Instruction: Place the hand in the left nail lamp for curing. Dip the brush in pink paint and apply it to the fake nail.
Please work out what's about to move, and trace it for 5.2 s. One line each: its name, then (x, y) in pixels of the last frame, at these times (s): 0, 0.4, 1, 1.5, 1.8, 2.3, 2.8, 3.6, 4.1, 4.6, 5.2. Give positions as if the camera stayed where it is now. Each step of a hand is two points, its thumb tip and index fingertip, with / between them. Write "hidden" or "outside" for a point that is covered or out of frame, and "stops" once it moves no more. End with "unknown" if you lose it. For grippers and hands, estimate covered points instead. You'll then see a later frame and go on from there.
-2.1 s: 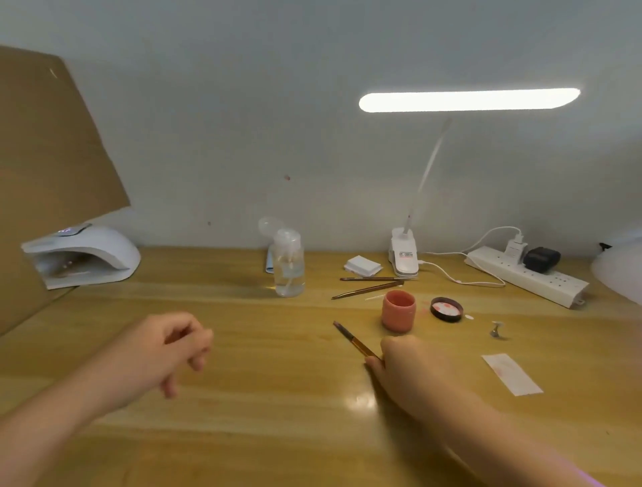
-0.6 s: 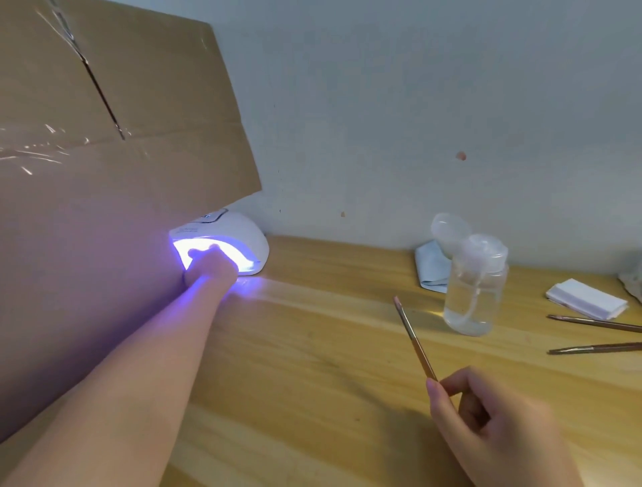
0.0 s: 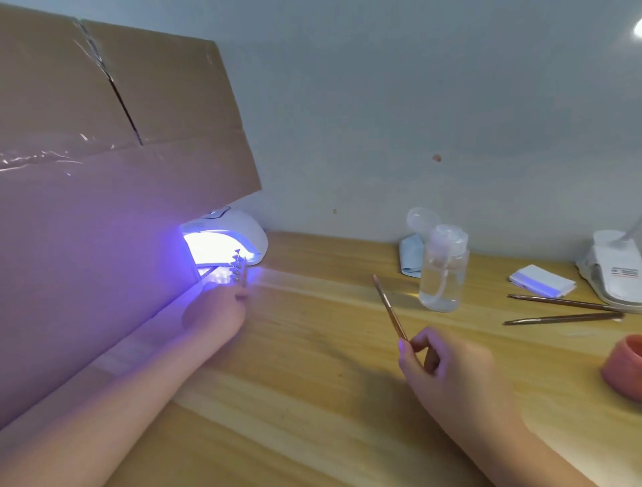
brown-handled nail brush: (401, 333) (462, 340) outside outside outside outside outside outside outside outside (635, 308)
wooden nail display holder: (238, 274) (247, 284) (545, 369) outside outside outside outside outside stops
fake nail on metal stand: hidden hidden (542, 325) outside outside outside outside outside outside outside outside
fake nail on metal stand: hidden hidden (531, 333) outside outside outside stops
left hand: (233, 297)/(248, 295) (252, 291)/(226, 292) (450, 358)/(416, 345) (635, 450)/(588, 403) outside outside outside outside outside outside outside
right hand: (395, 343)/(414, 364) (465, 343)/(481, 363) outside outside outside outside outside outside outside outside outside

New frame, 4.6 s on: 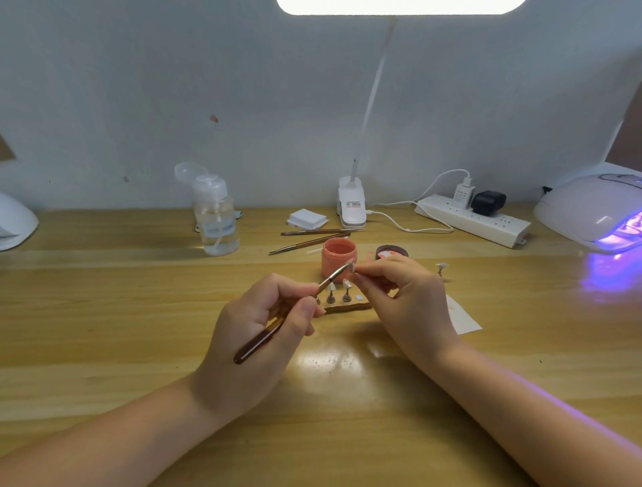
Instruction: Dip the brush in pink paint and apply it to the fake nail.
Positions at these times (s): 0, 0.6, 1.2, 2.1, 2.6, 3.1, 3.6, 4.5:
brown-handled nail brush: (295, 309) (287, 208) (327, 218) (279, 233) (306, 299) (304, 306) (300, 306) (304, 296)
left hand: (313, 300)/(321, 292) (297, 209)/(309, 209) (330, 225)/(332, 238) (291, 231)/(301, 225) (327, 291)/(337, 272) (321, 292)/(335, 284) (316, 287)/(331, 283) (320, 284)/(335, 272)

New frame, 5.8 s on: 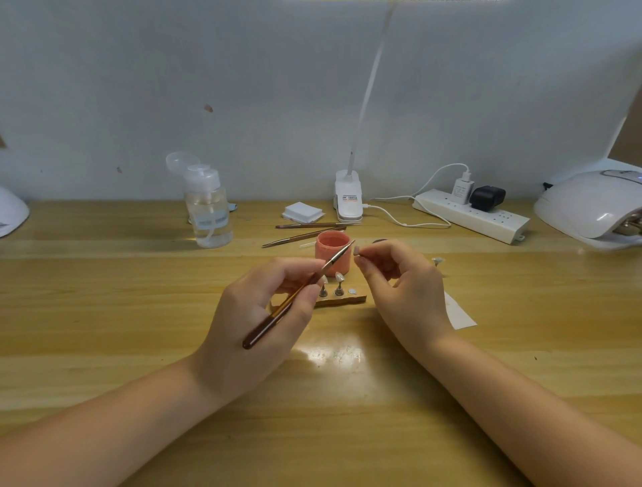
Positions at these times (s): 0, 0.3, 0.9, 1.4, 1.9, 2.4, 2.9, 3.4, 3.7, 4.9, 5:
brown-handled nail brush: (300, 293) (294, 301) (319, 195) (296, 199) (257, 208) (291, 287) (292, 287) (290, 291) (288, 281) (286, 294) (289, 289)
left hand: (316, 285)/(329, 258) (312, 291)/(325, 282) (328, 200)/(320, 208) (299, 201)/(309, 209) (266, 201)/(282, 206) (310, 276)/(320, 265) (310, 274)/(320, 266) (305, 275)/(319, 273) (308, 267)/(315, 265) (305, 277)/(319, 273) (307, 275)/(322, 268)

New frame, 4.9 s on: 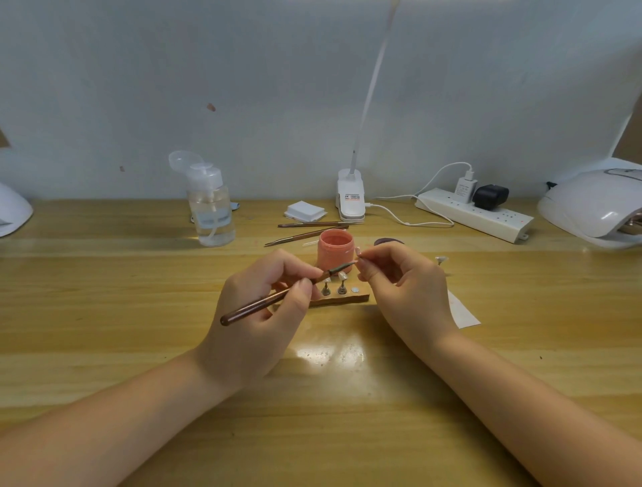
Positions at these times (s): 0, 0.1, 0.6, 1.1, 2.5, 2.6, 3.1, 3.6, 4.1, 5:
brown-handled nail brush: (289, 291) (292, 286) (294, 284) (287, 282) (286, 285) (285, 281) (263, 266) (294, 287) (289, 285) (279, 281)
left hand: (308, 275)/(322, 270) (310, 273)/(325, 266) (311, 273)/(323, 265) (304, 267)/(318, 263) (306, 270)/(320, 264) (304, 266)/(316, 259) (281, 249)/(293, 247) (312, 275)/(327, 267) (304, 269)/(318, 265) (300, 266)/(313, 267)

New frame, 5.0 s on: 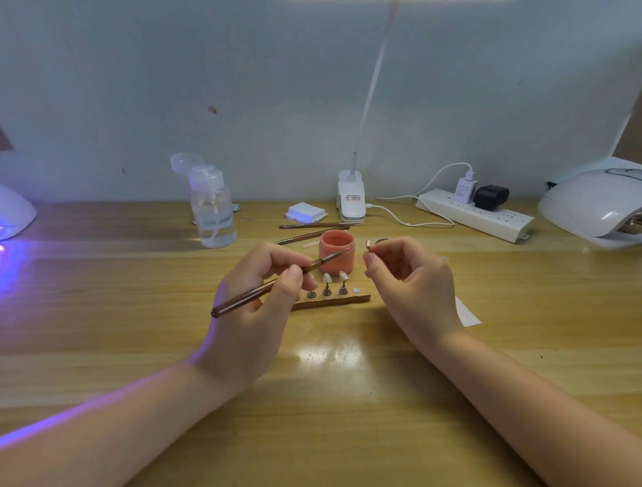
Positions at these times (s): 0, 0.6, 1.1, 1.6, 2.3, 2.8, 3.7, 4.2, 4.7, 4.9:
brown-handled nail brush: (281, 281) (270, 269) (275, 272) (281, 271) (317, 202) (310, 198) (257, 221) (289, 278) (290, 284) (279, 292)
wooden nail display holder: (323, 299) (323, 299) (333, 296) stops
fake nail on metal stand: (368, 247) (359, 281) (368, 275) (373, 269) stops
fake nail on metal stand: (343, 283) (343, 283) (343, 283) (353, 279) (365, 270) (338, 292) (348, 256) (350, 250) (349, 257) (349, 260)
left hand: (301, 266)/(314, 268) (278, 256)/(297, 256) (291, 262)/(308, 257) (292, 261)/(308, 257) (325, 205)/(327, 218) (315, 199)/(324, 209) (261, 214)/(284, 212) (312, 268)/(322, 252) (312, 271)/(325, 262) (301, 271)/(316, 273)
right hand: (366, 255)/(367, 251) (351, 275)/(354, 274) (360, 277)/(363, 279) (356, 275)/(359, 283) (359, 278)/(363, 281) (333, 303)/(340, 307) (348, 271)/(346, 270) (355, 263)/(353, 253) stops

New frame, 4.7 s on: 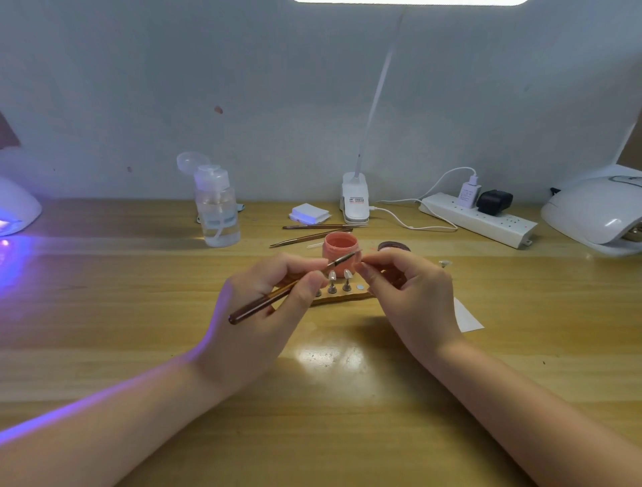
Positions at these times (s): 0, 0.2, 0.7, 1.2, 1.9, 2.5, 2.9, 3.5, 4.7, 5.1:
brown-handled nail brush: (295, 285) (284, 293) (288, 281) (271, 273) (330, 201) (280, 206) (251, 219) (298, 292) (294, 306) (290, 207)
fake nail on metal stand: (358, 259) (358, 262) (357, 261) (355, 263) (351, 280) (337, 296) (347, 276) (358, 263) stops
left hand: (317, 273)/(331, 263) (306, 273)/(321, 275) (314, 267)/(322, 264) (292, 254)/(306, 260) (334, 206)/(336, 218) (286, 209)/(299, 211) (265, 219)/(277, 220) (329, 281)/(336, 268) (324, 291)/(336, 287) (297, 202)/(311, 216)
right hand: (360, 269)/(356, 258) (359, 268)/(356, 259) (355, 270)/(352, 262) (351, 273)/(349, 265) (353, 290)/(354, 290) (337, 303)/(339, 303) (349, 289)/(349, 287) (359, 270)/(356, 263) (359, 271)/(356, 264) (355, 273)/(353, 273)

